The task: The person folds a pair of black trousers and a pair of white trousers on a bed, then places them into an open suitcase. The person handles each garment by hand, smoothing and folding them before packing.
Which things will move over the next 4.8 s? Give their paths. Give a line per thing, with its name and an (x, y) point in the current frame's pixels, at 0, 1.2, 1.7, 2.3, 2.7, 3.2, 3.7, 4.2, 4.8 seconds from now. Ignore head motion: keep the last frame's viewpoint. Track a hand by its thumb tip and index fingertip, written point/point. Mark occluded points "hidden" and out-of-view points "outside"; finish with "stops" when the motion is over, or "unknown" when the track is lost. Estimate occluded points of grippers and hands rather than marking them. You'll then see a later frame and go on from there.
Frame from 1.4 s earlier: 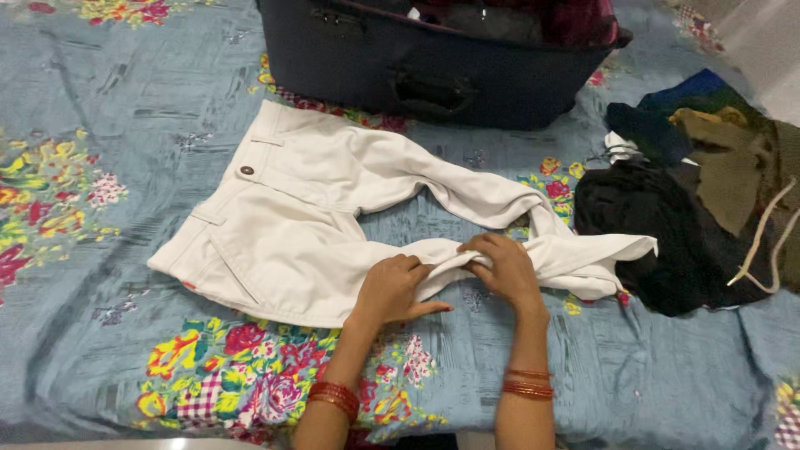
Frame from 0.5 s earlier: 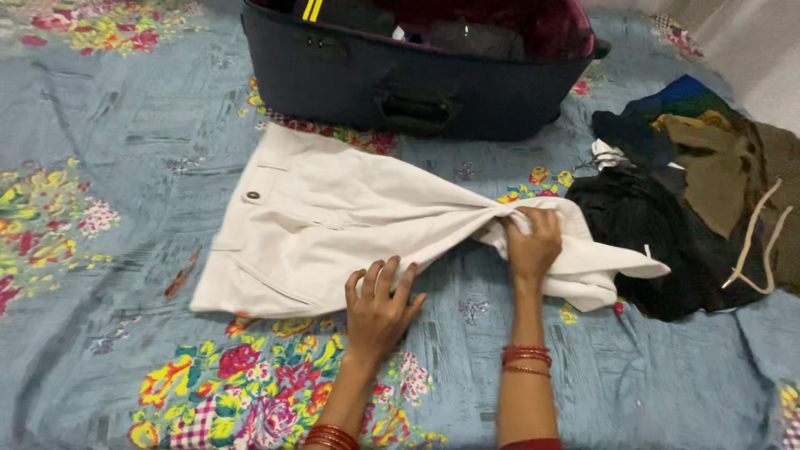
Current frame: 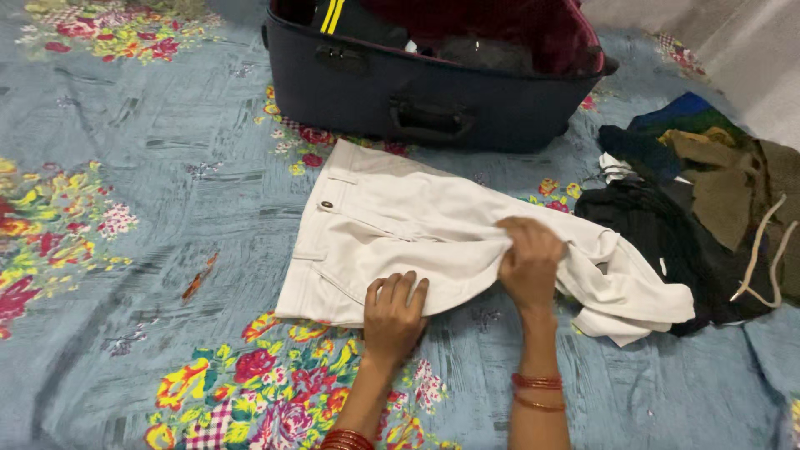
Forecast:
white trousers: (450, 244) (408, 269) (447, 231) (434, 223) (465, 212) (420, 243) (429, 248) (435, 249) (417, 243)
left hand: (424, 310)/(421, 281) (304, 353)/(324, 329) (356, 164)/(359, 152) (371, 258)/(371, 218) (350, 256)/(355, 222) (259, 248)/(275, 228) (404, 210)/(409, 202) (383, 196)/(392, 184) (359, 227)/(361, 221)
right hand: (507, 248)/(503, 229) (422, 361)/(424, 348) (443, 163)/(452, 158) (442, 195)/(443, 189) (424, 278)/(436, 232) (428, 274)/(436, 243) (483, 252)/(485, 252) (507, 209)/(507, 206) (444, 230)/(448, 222)

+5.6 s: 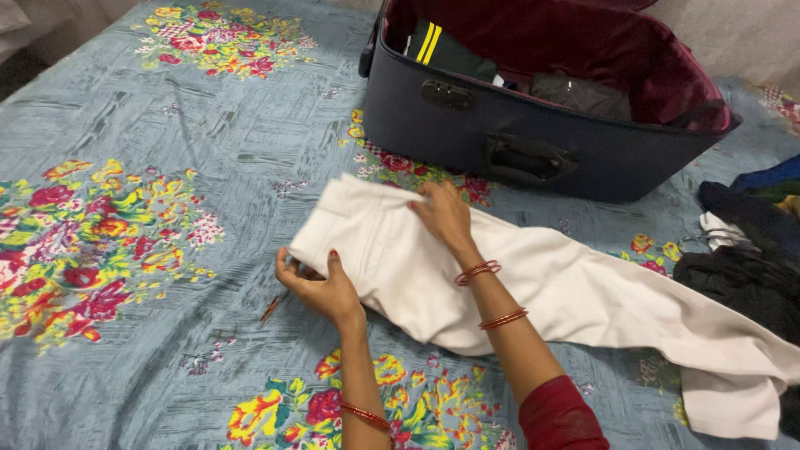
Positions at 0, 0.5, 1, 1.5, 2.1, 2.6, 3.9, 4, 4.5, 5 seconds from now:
white trousers: (525, 278) (489, 259) (518, 267) (518, 262) (488, 263) (484, 263) (482, 250) stops
left hand: (334, 254)/(282, 250) (449, 256)/(445, 254) (498, 303)/(506, 281) (496, 292)/(496, 279) (427, 264)/(434, 241) (437, 272)/(447, 254) (484, 285)/(513, 271) (482, 291)/(503, 281) (478, 276)/(478, 266) (482, 279)/(491, 266)
right hand: (411, 206)/(420, 192) (504, 261)/(505, 250) (566, 322)/(565, 301) (559, 310)/(564, 296) (590, 329)/(589, 302) (600, 371)/(604, 327) (618, 314)/(632, 285) (632, 310)/(640, 283) (626, 304)/(636, 291) (666, 309)/(661, 304)

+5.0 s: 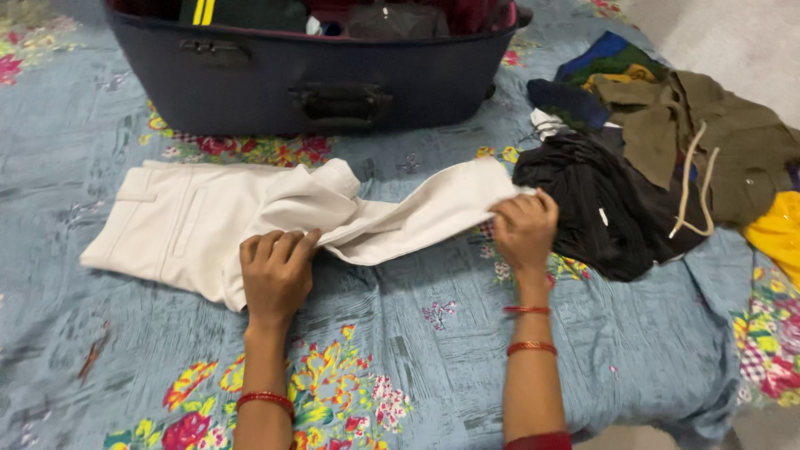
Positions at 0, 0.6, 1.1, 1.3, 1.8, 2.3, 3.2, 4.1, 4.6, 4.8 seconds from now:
white trousers: (302, 212) (314, 216) (314, 219) (313, 226) (317, 234) (313, 235) (341, 240) (347, 245) (354, 251) (354, 251)
left hand: (311, 247)/(314, 231) (329, 266)/(327, 250) (327, 269)/(321, 260) (341, 272)/(317, 274) (403, 300)/(387, 289) (400, 296)/(402, 286) (453, 314)/(462, 287) (425, 314)/(417, 313) (337, 290)/(329, 283) (324, 294)/(300, 285)
right hand: (497, 216)/(493, 213) (464, 197)/(431, 164) (509, 276)/(510, 261) (508, 299)/(511, 292) (521, 252)/(541, 259) (530, 254)/(542, 261) (594, 246)/(613, 252) (540, 268)/(553, 252) (444, 332)/(440, 303) (446, 334)/(436, 317)

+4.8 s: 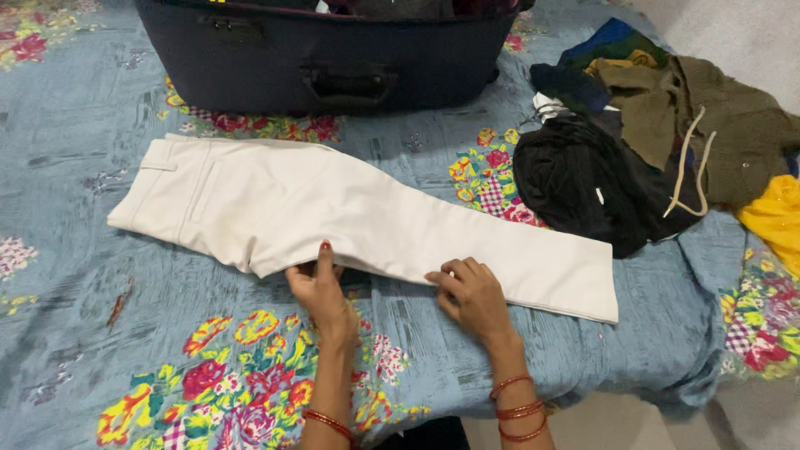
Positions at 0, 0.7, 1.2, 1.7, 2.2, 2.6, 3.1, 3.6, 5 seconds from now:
white trousers: (356, 215) (347, 219) (312, 213) (308, 211) (291, 207) (286, 208) (286, 208) (340, 231) (320, 224)
left hand: (328, 255)/(307, 248) (499, 286)/(503, 260) (404, 226)/(414, 214) (419, 225)/(393, 205) (357, 215)/(358, 208) (343, 223)/(343, 212) (332, 219)/(322, 213) (417, 247)/(407, 231) (375, 232)/(359, 208)
right hand: (440, 290)/(431, 275) (531, 254)/(524, 249) (514, 264)/(522, 253) (454, 207)/(452, 199) (487, 181)/(487, 185) (443, 198)/(444, 215) (434, 211)/(437, 228) (500, 235)/(506, 233) (487, 214)/(502, 217)

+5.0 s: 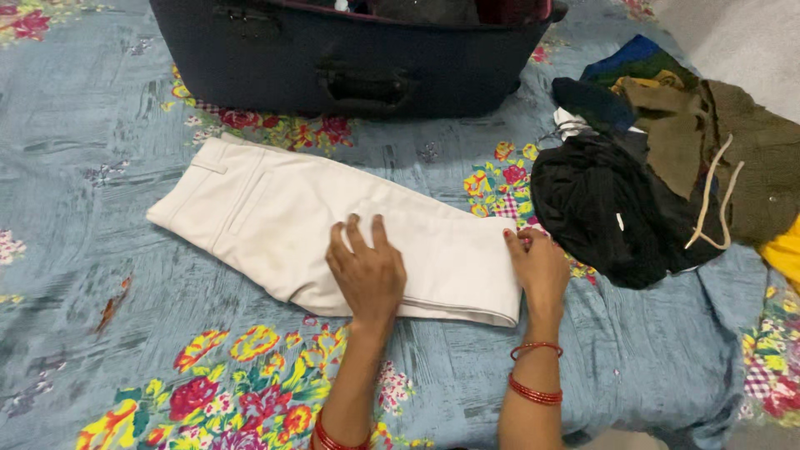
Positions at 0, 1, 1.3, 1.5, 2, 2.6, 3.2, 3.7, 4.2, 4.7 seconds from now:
white trousers: (331, 231) (377, 251) (360, 244) (344, 230) (330, 228) (321, 232) (401, 244) (388, 240) (379, 234) (390, 242)
left hand: (391, 246)/(377, 220) (527, 322)/(518, 258) (462, 293)/(441, 240) (355, 239)/(351, 231) (306, 229)/(304, 218) (277, 236)/(263, 218) (350, 244)/(320, 201) (349, 235)/(338, 200) (340, 229)/(322, 223) (336, 230)/(323, 252)
right hand: (507, 232)/(521, 236) (554, 242)/(540, 235) (457, 187)/(463, 167) (388, 165)/(394, 140) (415, 203)/(425, 224) (385, 220)/(390, 210) (460, 212)/(471, 207) (427, 199)/(444, 164) (408, 213)/(433, 171) (328, 177)/(319, 168)

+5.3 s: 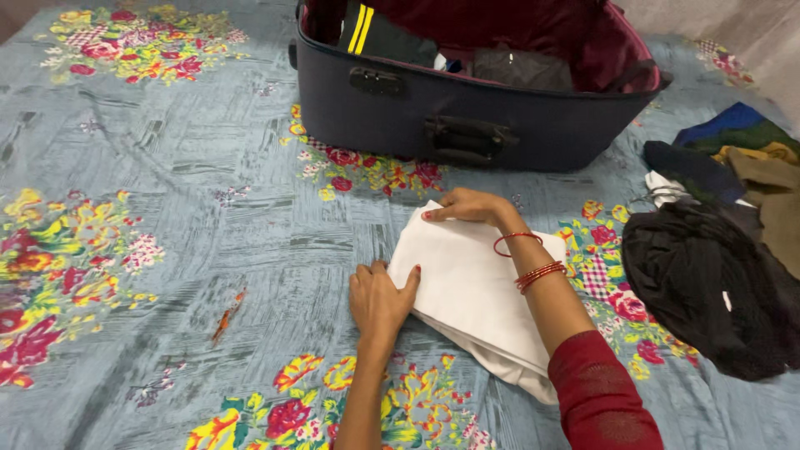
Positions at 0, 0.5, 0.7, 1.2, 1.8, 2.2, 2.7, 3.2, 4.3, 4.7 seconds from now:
white trousers: (472, 288) (499, 265) (504, 190) (480, 305) (474, 299) (468, 299) (476, 306) (467, 299) (561, 169) outside
left hand: (418, 270)/(381, 267) (444, 244)/(418, 223) (470, 165)/(450, 133) (458, 393)/(469, 379) (465, 349)/(444, 355) (418, 209)/(408, 210) (397, 208)/(392, 208) (445, 324)/(400, 318) (505, 200)/(470, 159) outside
right hand: (427, 218)/(438, 218) (491, 203)/(476, 172) (554, 156)/(553, 120) (539, 375)/(524, 356) (511, 362)/(498, 325) (477, 226)/(476, 218) (491, 231)/(495, 222) (517, 304)/(530, 306) (613, 198)/(638, 143) outside

